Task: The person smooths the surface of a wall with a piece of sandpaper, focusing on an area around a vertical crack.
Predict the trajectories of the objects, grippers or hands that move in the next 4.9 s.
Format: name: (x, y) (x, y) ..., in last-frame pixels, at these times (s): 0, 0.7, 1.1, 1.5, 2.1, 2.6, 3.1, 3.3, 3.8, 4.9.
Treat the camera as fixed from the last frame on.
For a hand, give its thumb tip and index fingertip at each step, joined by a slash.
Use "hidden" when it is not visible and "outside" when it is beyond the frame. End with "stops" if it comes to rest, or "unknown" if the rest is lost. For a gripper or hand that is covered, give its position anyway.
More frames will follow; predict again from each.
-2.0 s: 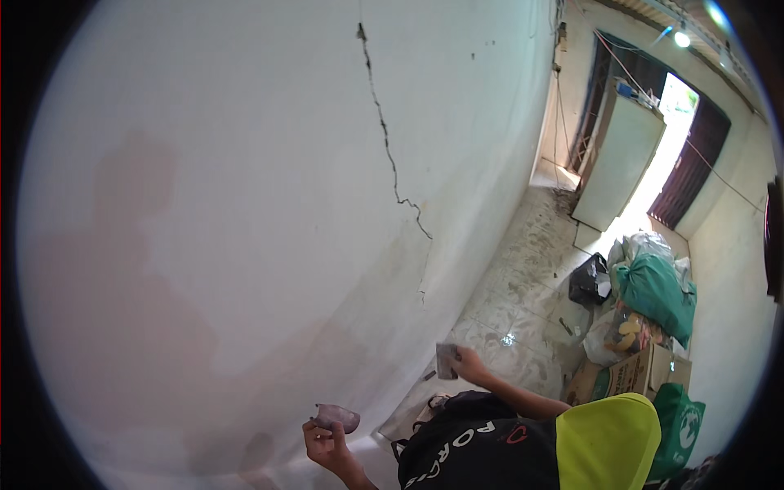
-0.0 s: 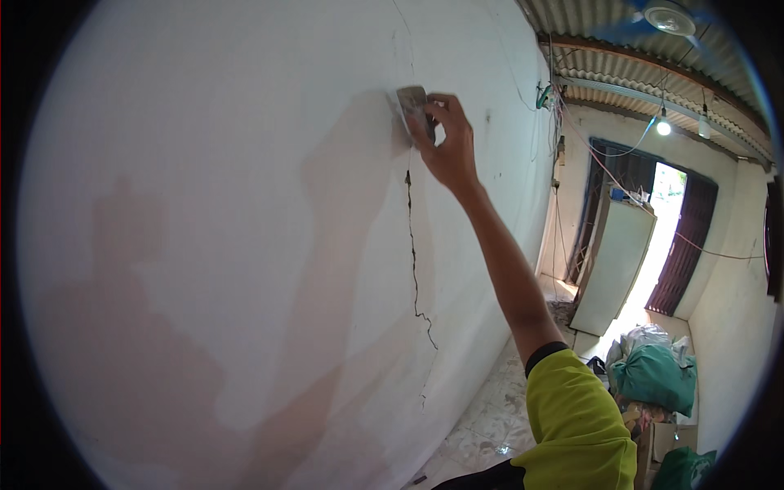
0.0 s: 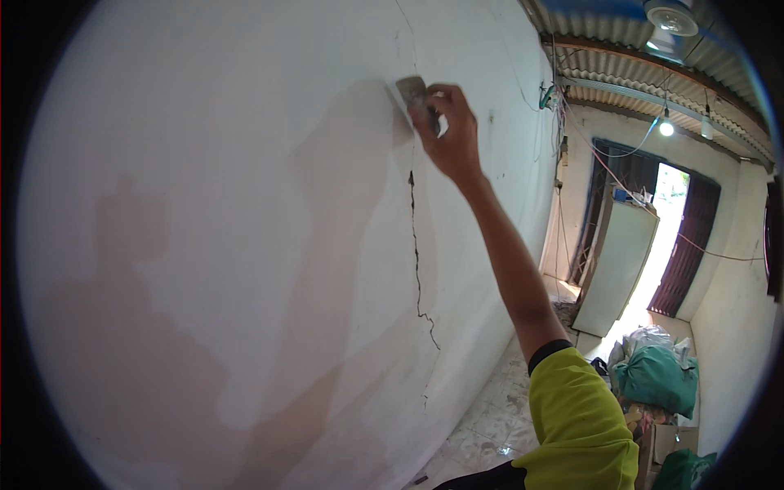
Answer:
worn gray sandpaper sheet: (416, 103) (295, 13) (303, 5) (408, 59) (435, 297) (406, 413) (365, 447) (359, 460) (318, 403) (350, 473)
folded reddish-brown sandpaper: hidden hidden outside outside outside (346, 489) (379, 462) (361, 480) outside hidden
left hand: outside outside outside outside outside outside/(331, 484) (370, 453)/(360, 449) (366, 467)/(353, 461) outside (365, 486)/(350, 482)
right hand: (421, 109)/(429, 102) (331, 15)/outside (314, 35)/(301, 3) (425, 81)/(424, 70) (444, 309)/(444, 305) (415, 413)/(410, 405) (378, 442)/(370, 439) (369, 461)/(364, 450) (326, 416)/(305, 406) (353, 476)/(341, 460)

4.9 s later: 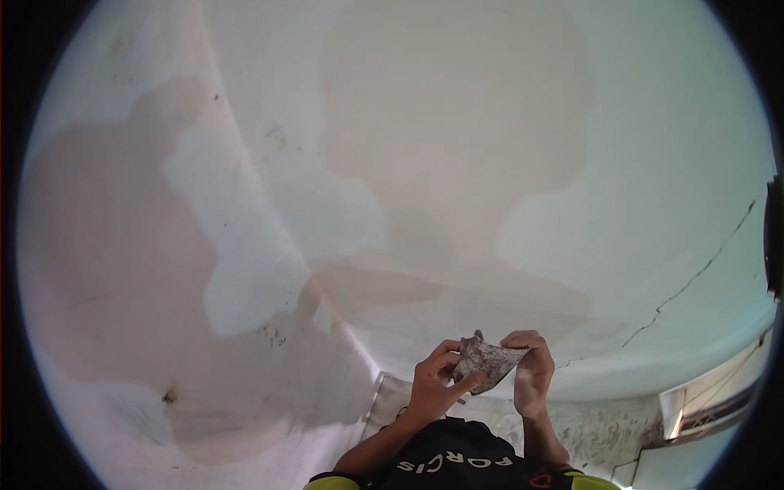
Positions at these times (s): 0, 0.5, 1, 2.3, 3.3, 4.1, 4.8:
worn gray sandpaper sheet: (490, 361) (476, 367) (504, 336) hidden (520, 70) outside (434, 270)
folded reddish-brown sandpaper: hidden hidden hidden (506, 349) (513, 356) (497, 365) hidden
left hand: (479, 380)/(474, 365) (466, 368)/(472, 355) (495, 345)/(490, 338) unknown
right hand: (497, 369)/(503, 346) (475, 376)/(468, 353) (512, 362)/(504, 334) (513, 344)/(526, 315) (519, 352)/(523, 327) (497, 365)/(506, 342) (473, 350)/(467, 340)

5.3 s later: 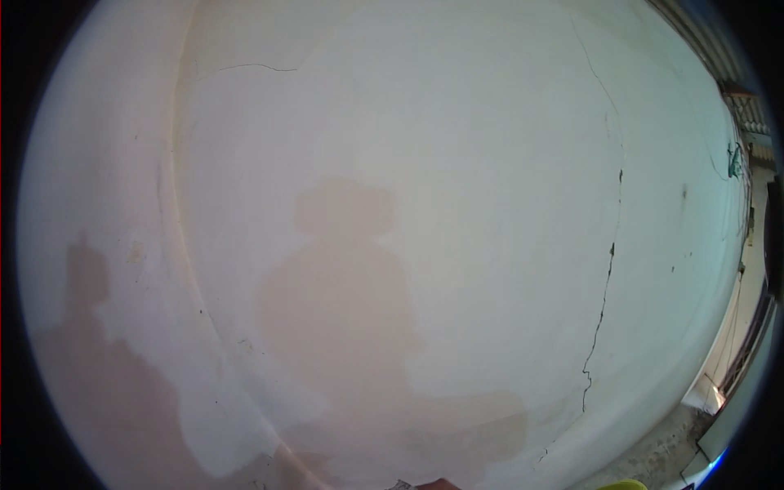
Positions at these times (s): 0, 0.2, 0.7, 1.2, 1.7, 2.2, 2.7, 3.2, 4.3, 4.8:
worn gray sandpaper sheet: (401, 485) (442, 444) (499, 59) (463, 144) (498, 335) (527, 354) (549, 368) (607, 166) (537, 19) (534, 407)
folded reddish-brown sandpaper: hidden hidden outside hidden hidden hidden hidden hidden hidden (374, 483)
left hand: outside outside (358, 486)/(362, 486) outside outside (328, 468)/(327, 463) (353, 459)/(349, 471) (372, 465)/(364, 463) (333, 482)/(333, 488) (367, 477)/(364, 474)
right hand: outside (433, 452)/(418, 445) (469, 41)/(444, 28) (503, 166)/(473, 152) (516, 331)/(502, 326) (573, 21)/(551, 5) (558, 368)/(546, 360) (624, 193)/(616, 159) (548, 34)/(534, 11) (548, 422)/(541, 406)

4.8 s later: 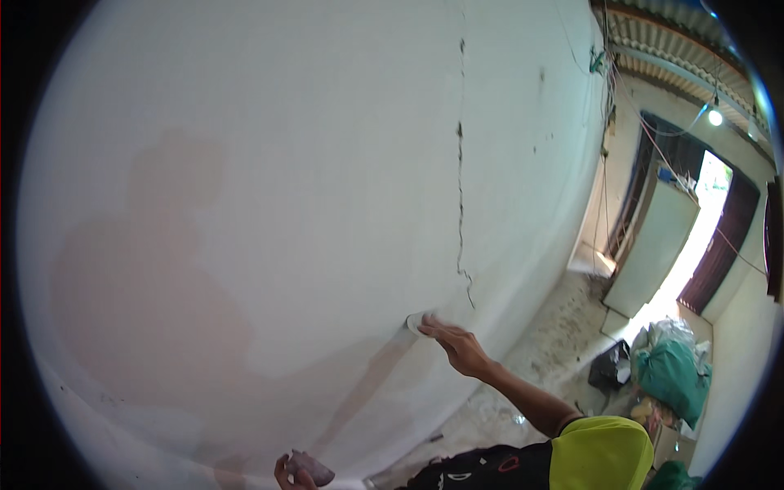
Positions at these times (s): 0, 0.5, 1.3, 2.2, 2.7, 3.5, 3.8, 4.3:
worn gray sandpaper sheet: (420, 323) (489, 313) (435, 293) (432, 24) (426, 348) (380, 429) (377, 437) (360, 453)
folded reddish-brown sandpaper: (311, 468) (332, 459) hidden hidden (318, 454) hidden hidden hidden
left hand: (300, 466)/(296, 464) (321, 460)/(305, 449) outside (268, 469)/(263, 462) (308, 458)/(290, 450) (381, 432)/(377, 425) (376, 441)/(371, 431) (353, 457)/(356, 449)
right hand: (443, 334)/(427, 321) (510, 313)/(494, 304) (448, 316)/(428, 296) (457, 68)/(433, 36) (436, 347)/(424, 337) (396, 426)/(394, 418) (388, 418)/(378, 429) (378, 443)/(376, 446)

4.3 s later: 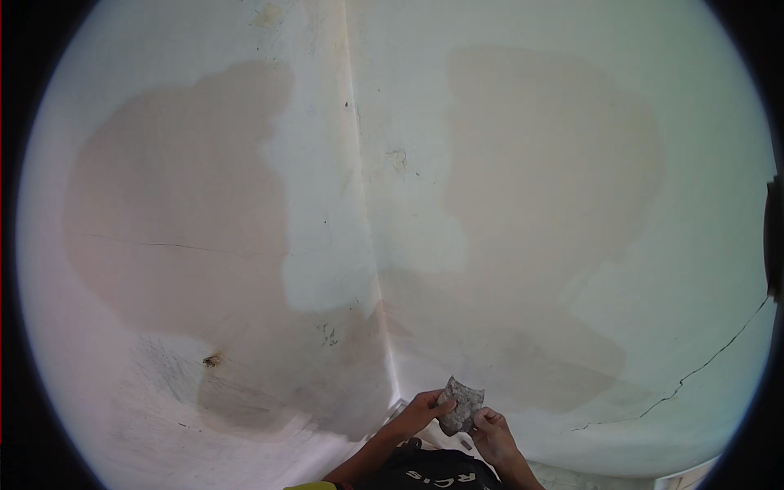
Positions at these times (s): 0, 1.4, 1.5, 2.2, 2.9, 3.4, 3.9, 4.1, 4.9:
worn gray sandpaper sheet: (461, 404) (441, 327) (429, 299) (486, 177) outside (451, 275) (400, 222) (422, 351) (455, 394)
folded reddish-brown sandpaper: hidden (526, 409) (531, 408) (495, 418) (491, 426) (497, 412) (492, 421) (490, 419) (493, 413)
left hand: (455, 402)/(461, 399) (443, 334)/(445, 320) (423, 299)/(419, 287) (473, 205)/(508, 174) (478, 13)/outside (452, 284)/(463, 270) (408, 237)/(402, 211) (421, 367)/(420, 352) (448, 395)/(456, 389)
right hand: (480, 416)/(474, 415) (549, 408)/(538, 396) (554, 408)/(544, 395) (513, 411)/(503, 415) (507, 418)/(500, 426) (511, 404)/(510, 408) (505, 415)/(503, 418) (502, 413)/(501, 416) (501, 410)/(493, 410)

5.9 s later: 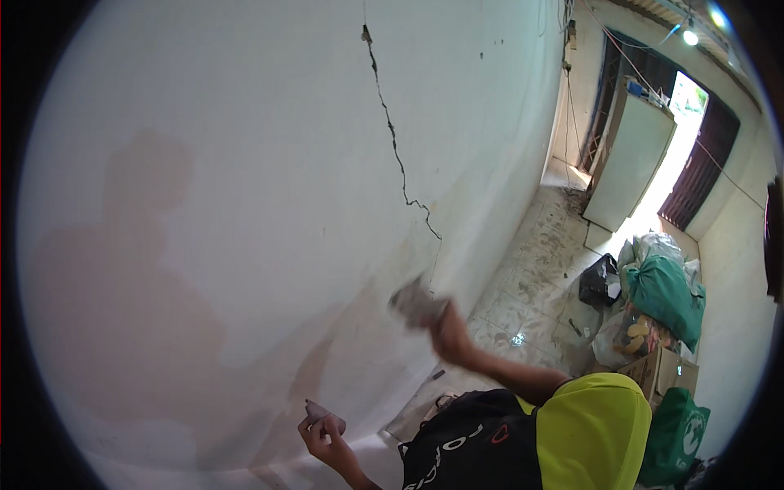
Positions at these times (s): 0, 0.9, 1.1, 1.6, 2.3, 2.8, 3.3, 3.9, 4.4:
worn gray sandpaper sheet: (418, 304) (423, 209) (410, 233) (407, 264) (417, 213) (361, 299) (390, 254) (336, 336) (321, 341)
folded reddish-brown sandpaper: (325, 416) (323, 420) (326, 418) (319, 432) (316, 446) (328, 412) (328, 426) (329, 432) (321, 450)
left hand: (329, 418)/(330, 420) (326, 426)/(327, 425) (332, 422)/(332, 420) (326, 436)/(326, 435) (321, 450)/(319, 448) (335, 415)/(336, 416) (334, 430)/(334, 430) (338, 435)/(336, 436) (331, 454)/(329, 455)
right hand: (426, 319)/(427, 299) (440, 224)/(427, 206) (424, 253)/(413, 233) (428, 271)/(420, 251) (420, 236)/(415, 214) (384, 294)/(365, 290) (401, 269)/(392, 260) (352, 348)/(348, 343) (342, 338)/(328, 339)

